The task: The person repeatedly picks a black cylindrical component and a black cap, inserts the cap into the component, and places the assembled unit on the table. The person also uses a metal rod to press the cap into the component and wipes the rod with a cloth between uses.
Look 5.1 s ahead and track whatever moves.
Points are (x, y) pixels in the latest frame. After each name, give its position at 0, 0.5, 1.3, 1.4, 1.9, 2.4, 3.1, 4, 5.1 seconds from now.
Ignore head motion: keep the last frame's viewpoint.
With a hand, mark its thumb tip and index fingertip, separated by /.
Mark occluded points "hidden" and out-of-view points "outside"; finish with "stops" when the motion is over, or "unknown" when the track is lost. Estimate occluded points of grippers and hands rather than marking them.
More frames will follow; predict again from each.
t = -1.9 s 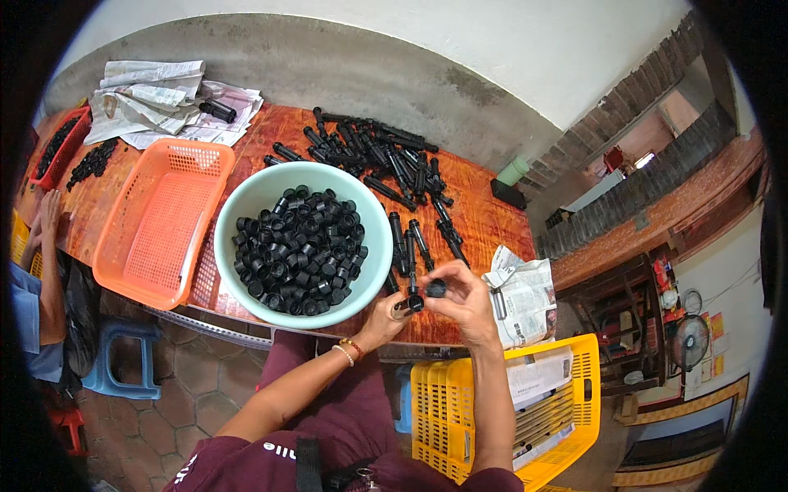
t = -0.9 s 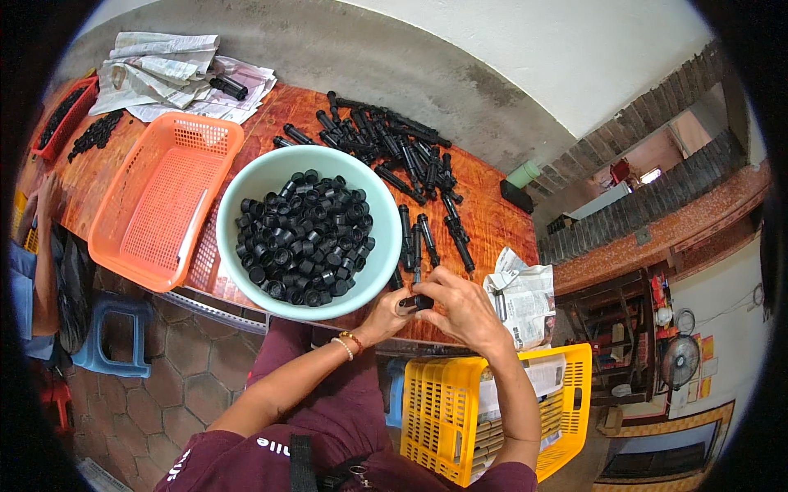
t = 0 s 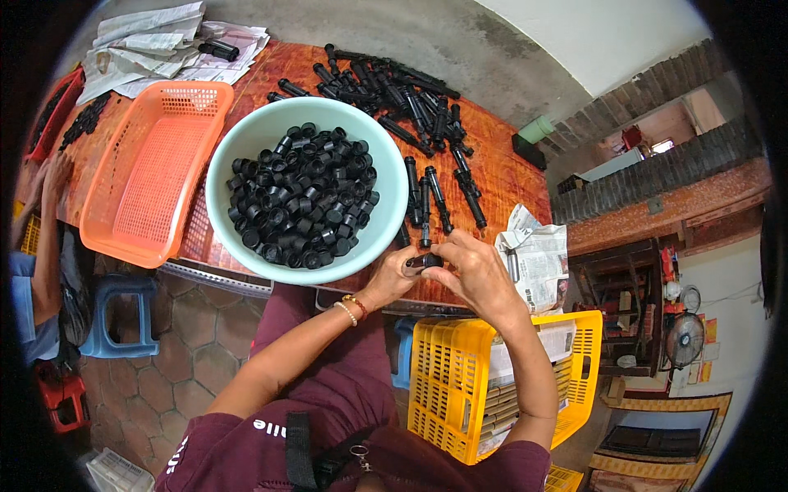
steel tube with side hole: (414, 263) (413, 262) hidden hidden hidden hidden (439, 260) (160, 159) hidden
black plastic cap: (431, 260) (433, 258) hidden hidden hidden hidden (449, 246) hidden hidden
folded newspaper sheet: (544, 347) (544, 347) (544, 347) (544, 347) (544, 347) (544, 347) (544, 347) (544, 347) (525, 350)
left hand: (436, 271)/(419, 262) (429, 268)/(417, 262) (430, 280)/(423, 266) (432, 284)/(425, 262) (423, 294)/(427, 271) (430, 284)/(426, 265) (420, 290)/(416, 272) (149, 172)/(148, 174) (158, 143)/(155, 120)
right hand: (434, 273)/(440, 253) (426, 267)/(451, 261) (387, 233)/(408, 249) (386, 235)/(407, 250) (381, 246)/(394, 251) (382, 237)/(401, 249) (483, 231)/(460, 239) (439, 265)/(447, 268) (506, 368)/(504, 373)

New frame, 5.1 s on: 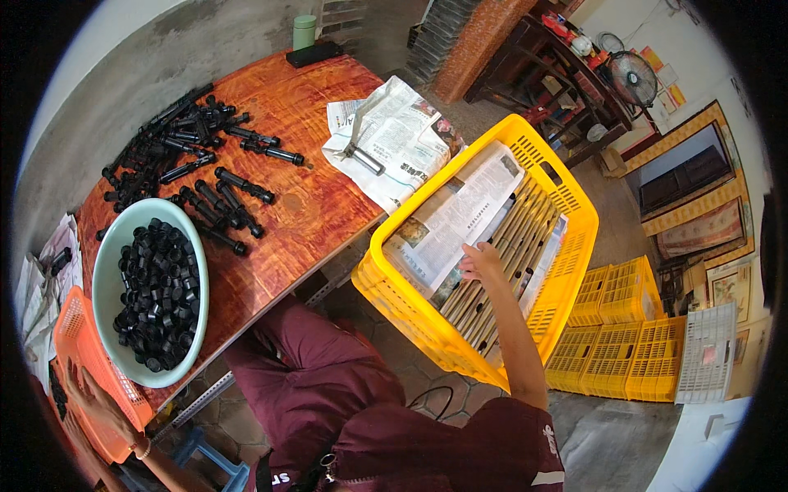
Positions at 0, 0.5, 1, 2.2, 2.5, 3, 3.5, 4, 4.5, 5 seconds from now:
steel tube with side hole: hidden hidden hidden (458, 192) (462, 197) (474, 247) (446, 241) (321, 316) (277, 304) (272, 324)
folded newspaper sheet: (453, 221) (448, 177) (457, 199) (447, 213) stops
left hand: (81, 370)/(68, 361) (98, 377)/(86, 364) (105, 377)/(95, 363) (135, 366)/(133, 359) (139, 377)/(137, 372) (145, 375)/(142, 369) (176, 351)/(177, 344) (306, 338)/(339, 330) (293, 329)/(288, 311) (297, 341)/(287, 319)
right hand: (465, 245)/(470, 248) (452, 204)/(446, 183) (455, 201)/(473, 183) (456, 207)/(456, 181) (464, 208)/(459, 187) (465, 261)/(461, 238) (449, 251)/(440, 227) (341, 318)/(313, 302) (320, 267)/(311, 254) (294, 152)/(299, 134)

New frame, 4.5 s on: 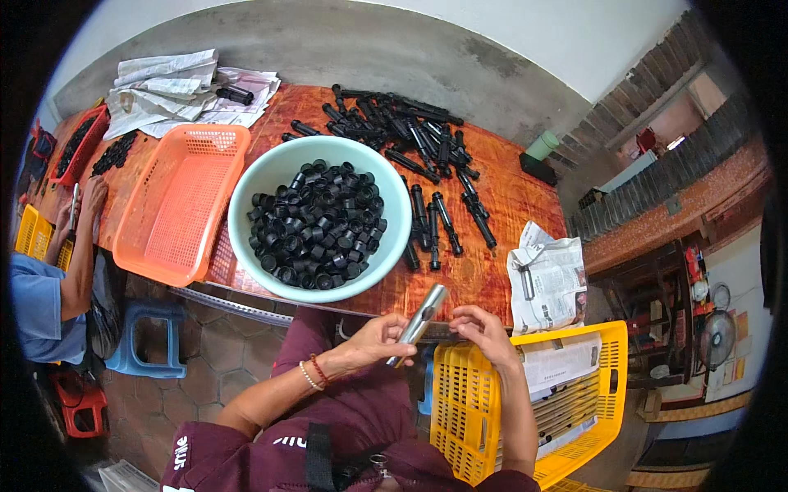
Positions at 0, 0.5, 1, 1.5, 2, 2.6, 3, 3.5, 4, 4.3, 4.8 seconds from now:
steel tube with side hole: (417, 325) (392, 332) (408, 311) (362, 243) (361, 245) (379, 259) (386, 262) (386, 272) (364, 256) (354, 267) (337, 257)
long black plastic insert: (481, 226) (477, 217) (478, 251) (430, 290) (407, 313) (410, 321) (414, 330) (416, 324) (411, 322) (406, 320) (416, 319)
left hand: (416, 351)/(417, 336) (402, 360)/(404, 338) (415, 339)/(417, 322) (365, 253)/(379, 244) (369, 252)/(378, 242) (393, 270)/(394, 258) (402, 277)/(402, 265) (405, 287)/(403, 276) (363, 242)/(377, 255) (372, 242)/(365, 272) (360, 235)/(349, 264)
right hand: (460, 327)/(457, 313) (487, 232)/(501, 223) (475, 280)/(481, 268) (435, 302)/(424, 286) (415, 313)/(396, 315) (410, 314)/(400, 324) (412, 315)/(401, 324) (415, 320)/(407, 329) (397, 332)/(407, 324) (402, 329)/(421, 327) (443, 343)/(455, 279)

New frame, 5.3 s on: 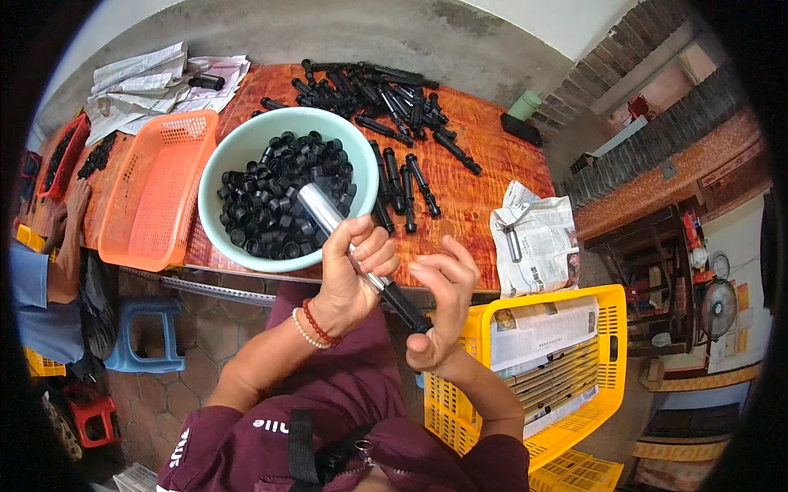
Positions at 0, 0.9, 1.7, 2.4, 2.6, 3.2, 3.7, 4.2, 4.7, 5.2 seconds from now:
steel tube with side hole: (343, 237) (373, 251) (406, 255) (423, 257) (418, 257) (403, 256) (397, 261) stops
black plastic cap: hidden hidden hidden hidden (305, 225) (408, 235) (405, 248) stops
left hand: (360, 211)/(345, 243) (393, 234)/(376, 256) (415, 262)/(408, 254) (417, 271)/(414, 262) (417, 266)/(414, 256) (414, 264)/(410, 251) (413, 265)/(409, 249) (416, 266)/(410, 252) stops
right hand: (412, 347)/(417, 262) (461, 264)/(446, 259) (451, 236)/(442, 236) (316, 232)/(310, 219) (309, 239)/(306, 213) (404, 248)/(404, 222) (404, 263)/(409, 238) (406, 265)/(409, 236) (407, 262)/(401, 237) (404, 258)/(409, 238)

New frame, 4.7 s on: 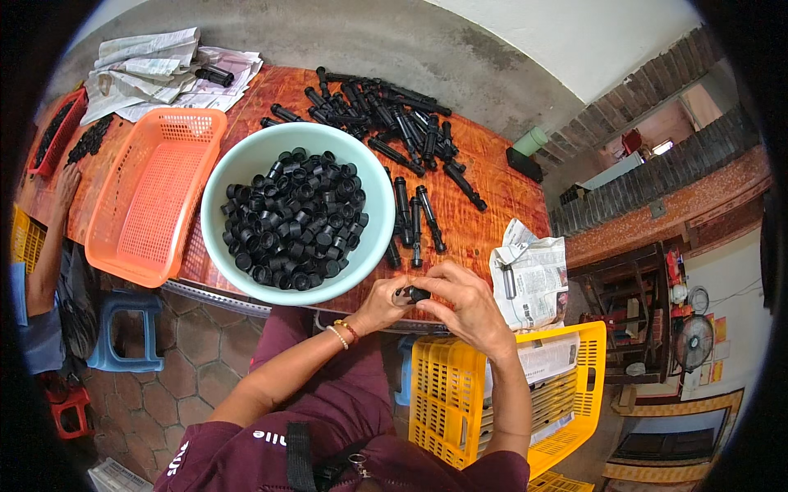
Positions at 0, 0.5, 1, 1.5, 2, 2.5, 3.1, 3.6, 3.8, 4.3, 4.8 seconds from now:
black plastic cap: (419, 293) (419, 292) (418, 291) hidden hidden hidden hidden (413, 300) (418, 300) (430, 296) (435, 295)
short metal rod tool: (508, 282) (508, 282) (508, 282) (508, 282) (508, 282) (508, 282) (508, 282) (508, 282) (507, 280) (518, 289) (460, 298)
left hand: (421, 300)/(413, 289) (423, 298)/(411, 289) (419, 299)/(410, 289) (416, 296)/(415, 285) (411, 298)/(412, 289) (409, 299)/(409, 291) (422, 303)/(421, 297) (425, 304)/(404, 307) (420, 305)/(405, 306) (425, 300)/(409, 300) (428, 299)/(408, 299)
right hand: (424, 306)/(420, 282) (420, 302)/(427, 283) (412, 294)/(437, 295) (377, 254)/(394, 270) (371, 261)/(389, 266) (362, 268)/(381, 272) (370, 258)/(387, 272) (515, 275)/(524, 276) (504, 292)/(516, 289) (517, 297)/(519, 295) (465, 313)/(473, 289)

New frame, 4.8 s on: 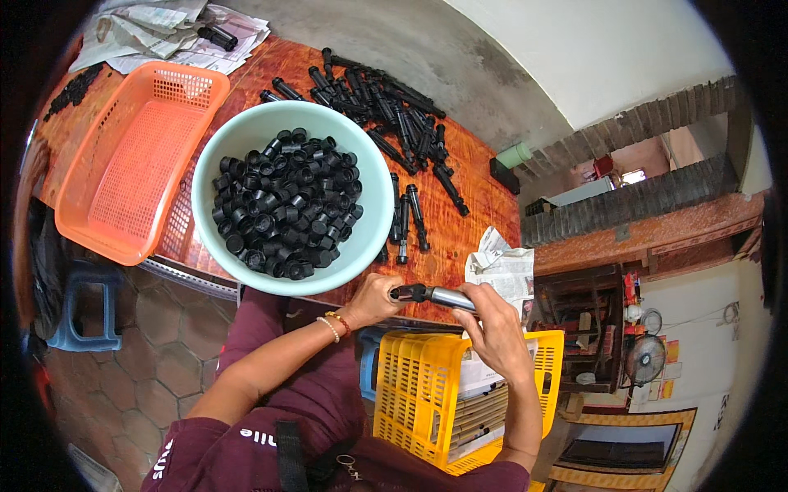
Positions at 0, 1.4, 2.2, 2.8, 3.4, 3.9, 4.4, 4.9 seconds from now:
steel tube with side hole: (400, 294) (403, 294) (403, 296) (412, 295) (131, 165) hidden hidden hidden
black plastic cap: (417, 293) (421, 293) (419, 296) (429, 289) (142, 105) hidden hidden hidden
short metal rod tool: (453, 299) (430, 291) (431, 292) (485, 280) (482, 275) (484, 282) (487, 289) (487, 289)
long black plastic insert: (417, 218) (417, 218) (417, 218) (417, 218) (417, 218) (417, 218) (421, 214) (402, 375)
left hand: (410, 296)/(391, 294) (409, 297)/(393, 294) (409, 294)/(392, 295) (401, 312)/(397, 296) (143, 171)/(138, 167) (163, 172)/(161, 172) (171, 161)/(169, 136) (382, 376)/(393, 353)
right hand: (457, 313)/(466, 292) (456, 298)/(453, 293) (436, 298)/(453, 291) (480, 283)/(486, 283) (472, 271)/(481, 274) (482, 262)/(487, 263) (423, 234)/(425, 233) (411, 378)/(405, 369)

